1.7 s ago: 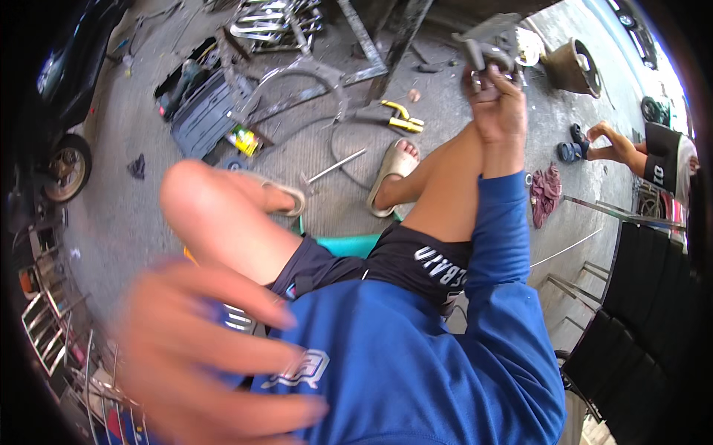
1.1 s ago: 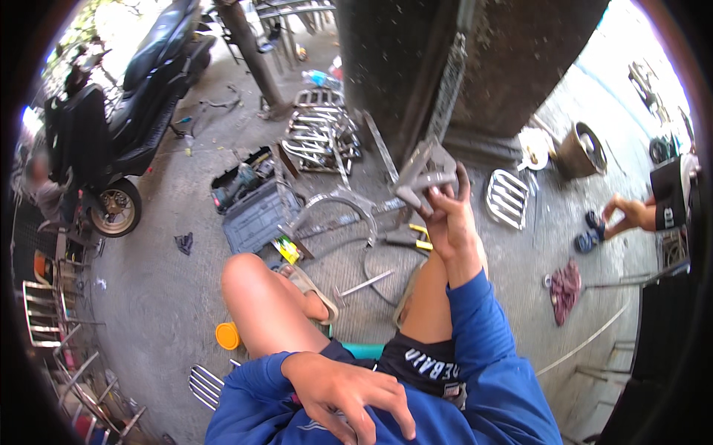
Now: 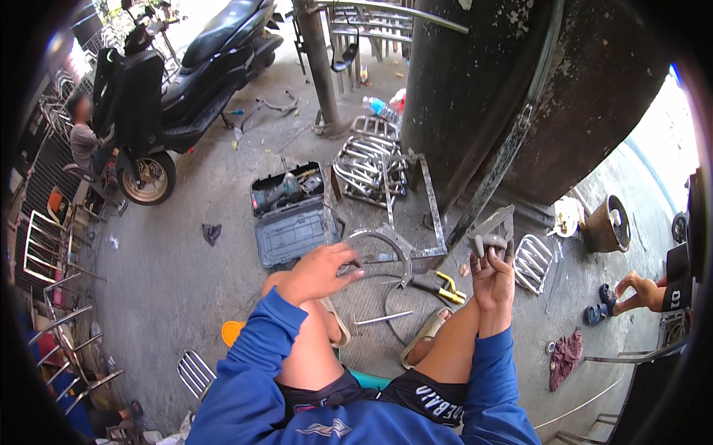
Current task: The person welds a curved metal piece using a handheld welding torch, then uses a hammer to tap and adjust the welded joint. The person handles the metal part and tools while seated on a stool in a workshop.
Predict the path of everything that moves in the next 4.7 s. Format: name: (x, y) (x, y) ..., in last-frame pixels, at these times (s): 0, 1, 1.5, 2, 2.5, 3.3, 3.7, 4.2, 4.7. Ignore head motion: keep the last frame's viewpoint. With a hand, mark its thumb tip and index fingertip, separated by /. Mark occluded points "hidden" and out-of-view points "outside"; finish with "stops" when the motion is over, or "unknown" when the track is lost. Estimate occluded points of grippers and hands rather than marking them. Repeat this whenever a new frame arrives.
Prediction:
metal bracket with curved tube: (491, 235) (421, 246) (504, 233) (518, 206) (447, 263) (548, 214) (566, 171) (469, 103) (353, 167)
left hand: (362, 276)/(357, 262) (305, 234)/(305, 224) (292, 333)/(288, 333) (311, 386)/(307, 387) (261, 358)/(256, 355) (542, 233)/(524, 196) (577, 187)/(560, 165) (476, 133)/(456, 121) (364, 176)/(349, 162)
right hand: (493, 251)/(509, 237) (429, 254)/(459, 222) (502, 252)/(516, 238) (518, 223)/(513, 215) (440, 252)/(442, 245) (496, 244)/(540, 217) (550, 440)/(548, 438) outside outside

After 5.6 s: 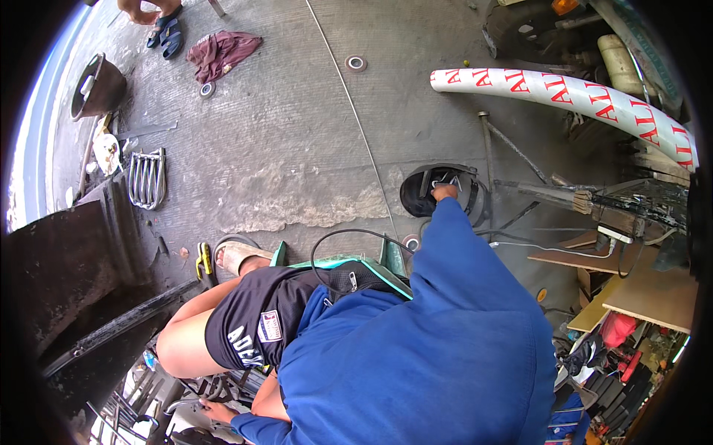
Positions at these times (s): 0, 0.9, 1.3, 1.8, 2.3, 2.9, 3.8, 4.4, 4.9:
metal bracket with curved tube: (198, 414) (198, 402) (194, 389) (190, 374) (193, 407) (185, 419) outside outside outside
black cap: (437, 191) (435, 193) (421, 195) (398, 210) hidden hidden hidden hidden hidden
white-framed dark glasses: (443, 184) (439, 192) (442, 187) (449, 162) (130, 324) (178, 394) outside outside hidden
left hand: (197, 399)/(202, 400) (198, 390)/(201, 388) (205, 383)/(204, 381) (191, 371)/(185, 374) (183, 407)/(186, 394) (194, 422)/(193, 410) outside outside unknown
right hand: (430, 189)/(436, 186) (439, 171)/(437, 176) (442, 167)/(432, 171) (433, 157)/(439, 162) (147, 329)/(137, 324) (168, 404)/(148, 389) outside outside unknown

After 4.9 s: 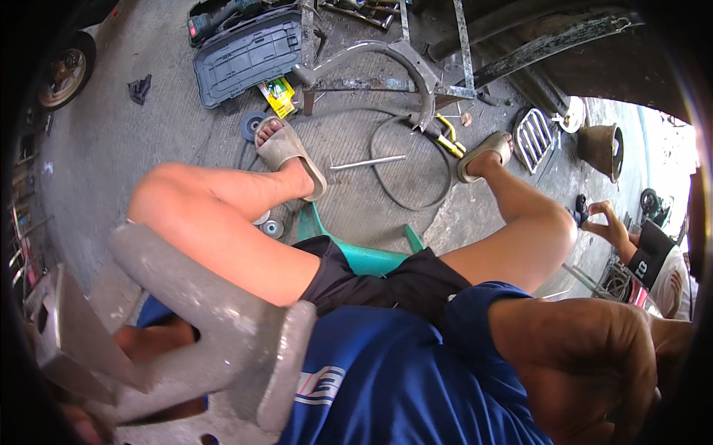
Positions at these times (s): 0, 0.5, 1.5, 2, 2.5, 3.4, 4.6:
metal bracket with curved tube: (176, 302) (111, 240) (165, 46) (456, 56) (478, 28) (382, 6) (496, 56)
yellow electrode holder: (443, 138) (443, 138) (443, 138) (443, 138) (443, 138) (485, 157) (508, 141)
thin welding rod: hidden hidden (353, 154) (533, 85) outside outside outside

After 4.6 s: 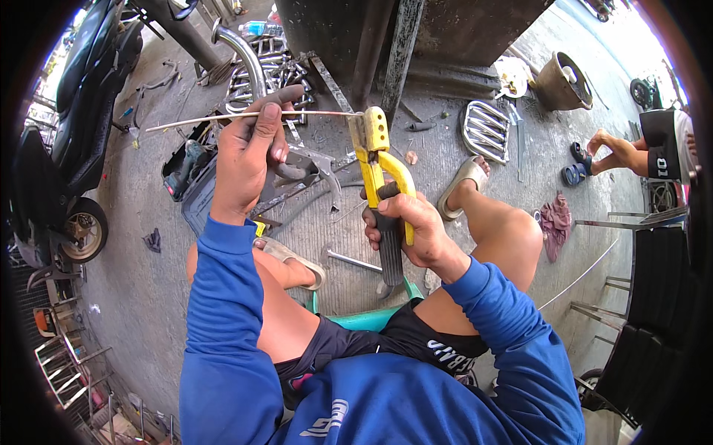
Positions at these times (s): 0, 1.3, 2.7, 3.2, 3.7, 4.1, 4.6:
metal bracket with curved tube: (278, 156) (292, 166) (322, 176) (305, 179) (308, 171) (305, 169) (360, 241)
yellow electrode holder: (379, 184) (392, 192) (393, 196) (387, 202) (391, 202) (400, 197) (482, 175)
thin welding rod: (247, 115) (269, 122) (287, 148) (275, 124) (279, 121) (309, 111) (455, 77)
left hand: (274, 105)/(296, 93) (303, 119)/(325, 111) (334, 137)/(341, 148) (303, 122)/(320, 134) (317, 125)/(328, 137) (322, 126)/(324, 130) (400, 258)/(417, 246)
right hand: (383, 203)/(369, 200) (401, 200)/(386, 210) (403, 213)/(386, 207) (402, 220)/(375, 216) (404, 218)/(379, 214) (414, 198)/(395, 204) (494, 154)/(477, 160)

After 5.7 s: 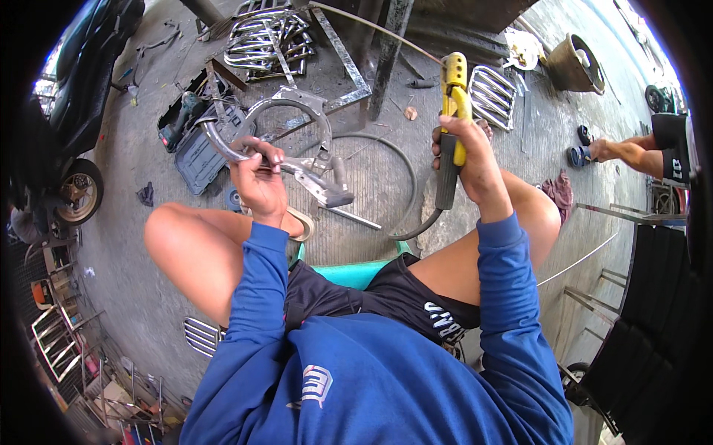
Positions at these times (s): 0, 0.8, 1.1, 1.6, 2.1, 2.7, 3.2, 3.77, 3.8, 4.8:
metal bracket with curved tube: (292, 169) (361, 175) (358, 171) (361, 168) (354, 176) (343, 177) (344, 175) (343, 178) (344, 177) (350, 184)
yellow electrode holder: (452, 122) (428, 142) (402, 137) (402, 137) (402, 137) (403, 140) (430, 136) (482, 104) (485, 102) (532, 107)
thin welding rod: (377, 27) hidden hidden (380, 106) (380, 106) hidden hidden (405, 28) (407, 25) hidden
left hand: (257, 158)/(256, 137) (424, 168)/(425, 160) (420, 171)/(419, 167) (416, 176)/(413, 168) (329, 182)/(329, 186) (327, 179)/(334, 184) (325, 177)/(332, 184) (328, 175)/(334, 184) (327, 174)/(334, 183) (311, 176)/(325, 182)
right hand: (445, 121)/(440, 121) (422, 136)/(412, 142) (440, 148)/(427, 145) (427, 151)/(422, 149) (410, 164)/(404, 165) (403, 127)/(406, 150) (436, 119)/(429, 135) (472, 120)/(507, 106) (475, 120)/(510, 103) (540, 101)/(535, 102)

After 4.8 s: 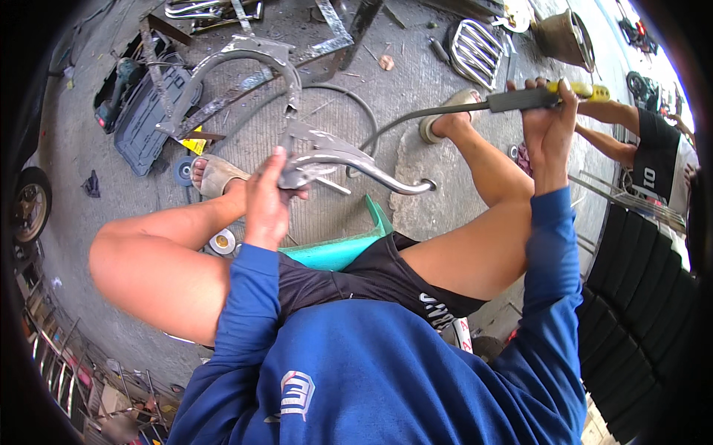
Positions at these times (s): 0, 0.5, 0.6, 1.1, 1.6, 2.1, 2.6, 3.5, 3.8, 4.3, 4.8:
metal bracket with curved tube: (325, 156) (322, 146) (323, 141) (319, 139) (319, 136) (315, 133) (314, 131) (321, 128) stops
yellow electrode holder: (554, 95) (557, 76) (514, 88) (452, 114) (439, 118) (445, 120) (445, 121) (447, 112) (446, 111) (448, 112) (451, 114)
left hand: (277, 149)/(293, 154) (295, 144)/(305, 148) (297, 144)/(306, 147) (293, 143)/(301, 145) (295, 141)/(302, 145) (296, 140)/(302, 144) (299, 138)/(302, 145) (293, 132)/(307, 140) stops
right hand: (559, 87)/(550, 83) (521, 112)/(571, 74) (478, 137)/(531, 84) (423, 172)/(493, 99) (411, 178)/(479, 105) (412, 182)/(485, 110) (414, 179)/(485, 109) (416, 174)/(489, 106) (414, 176)/(490, 105) (418, 175)/(490, 105) (421, 176)/(494, 107)

